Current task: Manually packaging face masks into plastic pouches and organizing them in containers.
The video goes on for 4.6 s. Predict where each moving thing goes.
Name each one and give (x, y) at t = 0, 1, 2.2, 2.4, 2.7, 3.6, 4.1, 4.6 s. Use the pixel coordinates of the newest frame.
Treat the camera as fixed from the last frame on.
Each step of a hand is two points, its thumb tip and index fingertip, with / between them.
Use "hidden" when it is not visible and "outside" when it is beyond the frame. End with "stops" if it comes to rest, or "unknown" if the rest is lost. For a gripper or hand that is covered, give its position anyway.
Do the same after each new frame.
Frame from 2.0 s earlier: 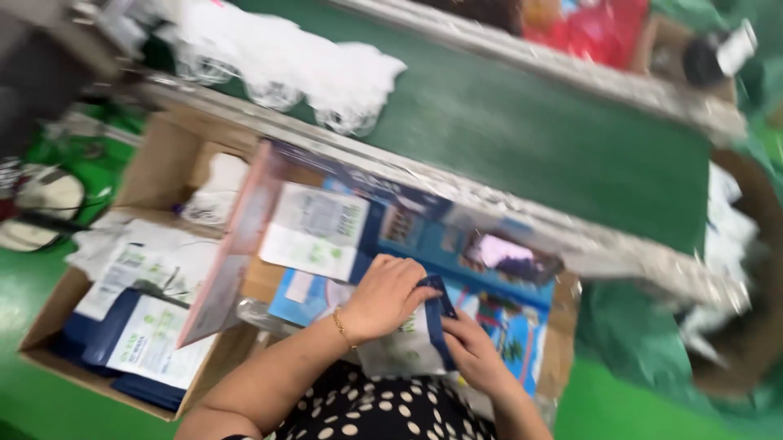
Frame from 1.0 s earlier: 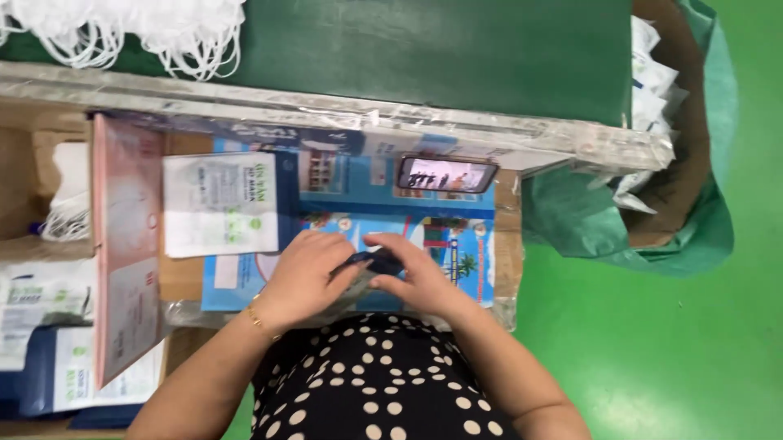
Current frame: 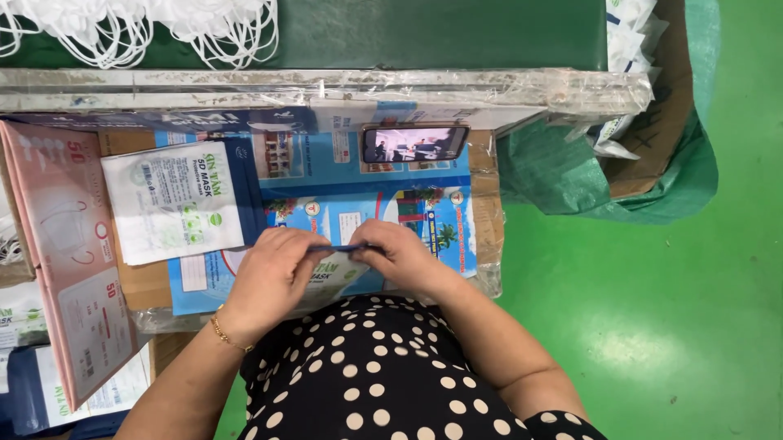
white and navy mask pouch: (333, 271) (385, 262) (651, 38) stops
stack of white face masks: (220, 15) (220, 15) outside (319, 203) (348, 226) (389, 224) (318, 297) (336, 217)
white and navy mask pouch: (184, 199) (184, 199) (184, 199) (184, 199) (184, 199) (186, 200) (219, 193) (273, 215)
left hand: (317, 254)/(322, 243) (339, 247)/(337, 239) (247, 19)/outside (301, 216)/(310, 203) (292, 249)/(261, 191) (257, 199)/(248, 174) (269, 194)/(257, 199) (325, 234)/(313, 236)
right hand: (359, 254)/(355, 246) (358, 250)/(353, 230) (422, 220)/(412, 207) (413, 241)/(393, 185) (369, 244)/(368, 222) (379, 251)/(375, 228) (344, 274)/(339, 247) (342, 245)/(340, 232)

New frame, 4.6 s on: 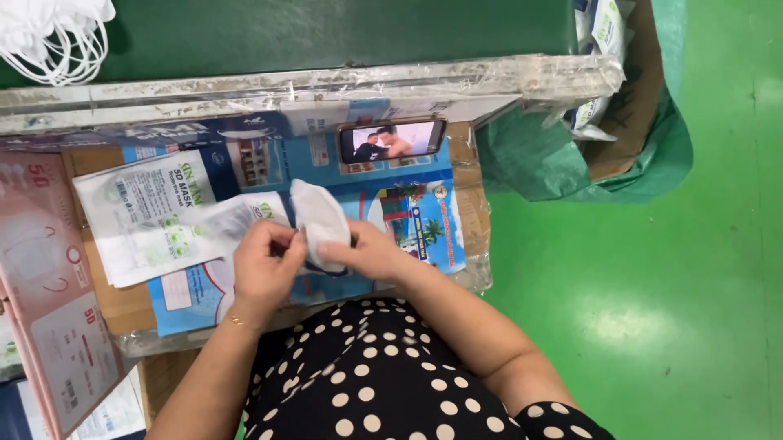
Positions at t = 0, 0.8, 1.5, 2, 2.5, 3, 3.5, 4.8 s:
white and navy mask pouch: (251, 226) (306, 282) (330, 257) (456, 144) (606, 11) stops
stack of white face masks: (55, 22) (55, 22) (55, 22) (55, 22) outside (334, 222) (366, 234) (339, 239)
left hand: (307, 241)/(295, 245) (313, 270)/(312, 255) (293, 220)/(291, 200) (249, 22)/(232, 8) (248, 21)/outside (305, 254)/(287, 203) (309, 206)/(312, 166) (317, 254)/(324, 200)
right hand: (326, 251)/(323, 238) (335, 285)/(327, 261) (395, 235)/(390, 226) (440, 200)/(425, 186) (407, 220)/(398, 209) (364, 239)/(363, 218) (372, 236)/(368, 218) (338, 267)/(335, 212)

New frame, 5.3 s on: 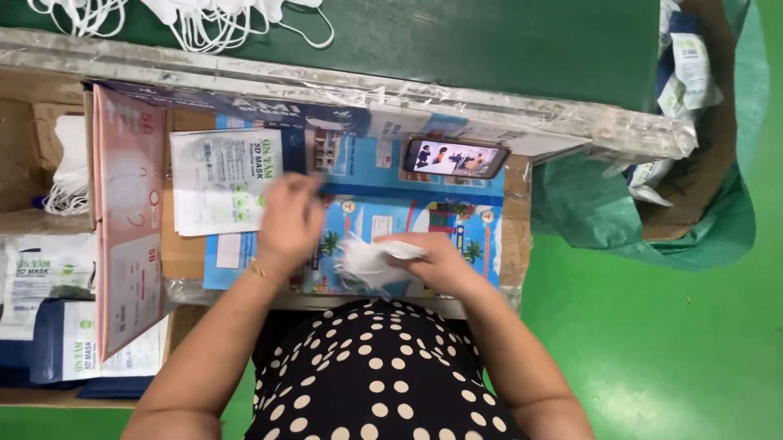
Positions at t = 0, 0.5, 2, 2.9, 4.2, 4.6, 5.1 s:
stack of white face masks: (377, 260) (387, 234) hidden hidden hidden hidden hidden
white and navy mask pouch: (235, 181) (234, 170) (369, 242) (455, 169) (700, 64) stops
stack of white face masks: (210, 15) (210, 15) (210, 15) (210, 15) (394, 221) (403, 220) (394, 210)
left hand: (319, 209)/(320, 184) (284, 173)/(276, 168) (372, 233)/(367, 214) (352, 125)/(344, 77) (379, 254)/(387, 173) (379, 229)/(397, 187) (370, 230)/(389, 181)
right hand: (396, 266)/(382, 246) (408, 245)/(399, 221) (386, 258)/(387, 216) (500, 197)/(487, 189) (392, 241)/(410, 196) (390, 249)/(405, 198) (394, 241)/(432, 178)

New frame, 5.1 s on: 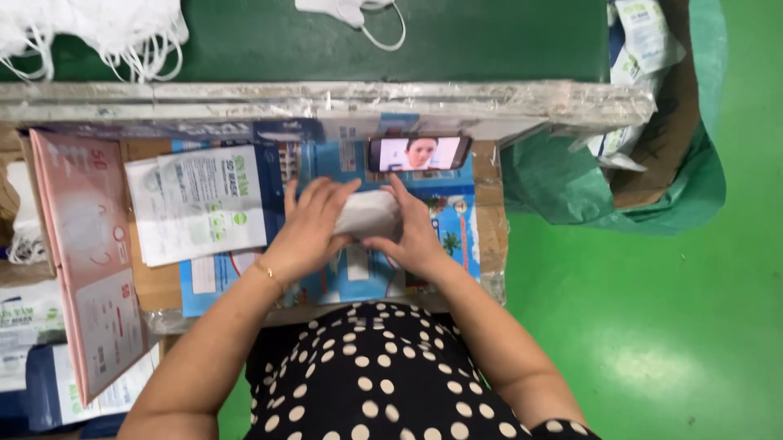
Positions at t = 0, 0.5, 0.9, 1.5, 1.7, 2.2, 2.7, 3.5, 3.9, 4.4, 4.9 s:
stack of white face masks: (367, 215) (374, 235) (626, 357) (357, 279) (347, 233) (355, 223) (363, 227) (365, 211) (347, 239) hidden hidden
single white face mask: (343, 9) (343, 9) outside (311, 140) (325, 234) hidden hidden hidden hidden hidden hidden
white and navy mask pouch: (214, 199) (214, 199) (214, 199) (214, 199) (214, 199) (214, 199) (192, 212) (288, 207) (312, 248) (324, 272) (329, 280)
left hand: (344, 237)/(355, 187) (355, 252)/(367, 203) (361, 60)/(352, 11) (280, 163)/(279, 165) (324, 230)/(317, 209) (328, 237)/(336, 186) (277, 215)/(270, 192) (330, 240)/(320, 235) (323, 238)/(308, 199) (333, 262)/(330, 246) (331, 255)/(328, 250)
right hand: (368, 246)/(397, 180) (363, 243)/(367, 214) (431, 249)/(420, 236) (387, 286)/(379, 267) (370, 223)/(364, 184) (359, 241)/(381, 190) (376, 232)/(373, 212) (354, 216)/(358, 205) (344, 268)/(338, 249) (352, 273)/(346, 262) (347, 257)/(347, 249)

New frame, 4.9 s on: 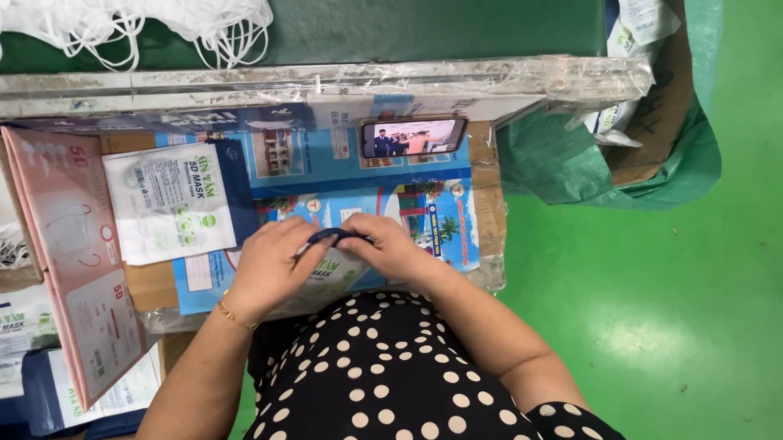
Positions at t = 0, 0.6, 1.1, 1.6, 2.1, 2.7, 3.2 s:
white and navy mask pouch: (324, 269) (497, 104) (641, 11) stops
stack of white face masks: (223, 18) (223, 18) (391, 83) (347, 232) (363, 228) (383, 186) (340, 219)
white and navy mask pouch: (179, 200) (179, 200) (179, 200) (179, 200) (179, 200) (150, 201) (182, 191)
left hand: (326, 244)/(322, 238) (275, 87)/(231, 21) (346, 121)/(350, 84) (331, 257)/(332, 184) (347, 244)/(350, 197) (248, 203)/(235, 182) (239, 188)/(225, 187)
right hand: (342, 245)/(341, 237) (491, 176)/(468, 173) (439, 212)/(461, 159) (361, 246)/(363, 196) (357, 248)/(351, 215) (384, 219)/(377, 197) (365, 231)/(345, 207)

